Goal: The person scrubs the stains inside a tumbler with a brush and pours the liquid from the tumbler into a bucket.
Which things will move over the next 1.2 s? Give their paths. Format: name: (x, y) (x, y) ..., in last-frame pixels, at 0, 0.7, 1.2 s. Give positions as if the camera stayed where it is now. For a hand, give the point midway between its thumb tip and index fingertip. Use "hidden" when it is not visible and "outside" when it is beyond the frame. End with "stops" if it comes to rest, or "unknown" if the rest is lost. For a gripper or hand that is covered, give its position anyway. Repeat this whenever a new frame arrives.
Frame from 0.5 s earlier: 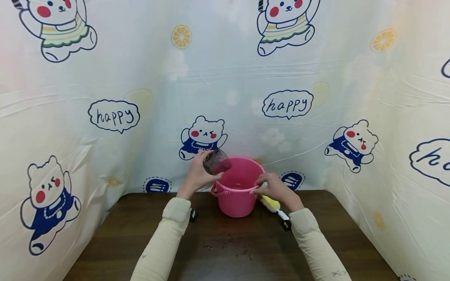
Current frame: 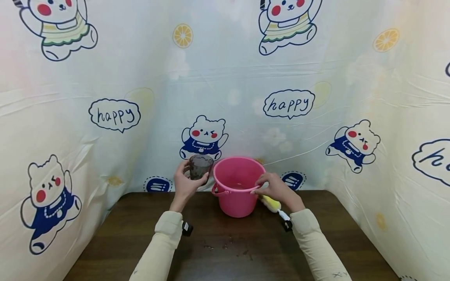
dark translucent tumbler: (200, 167) (197, 193) (199, 202)
left hand: (194, 166) (191, 190) (191, 200)

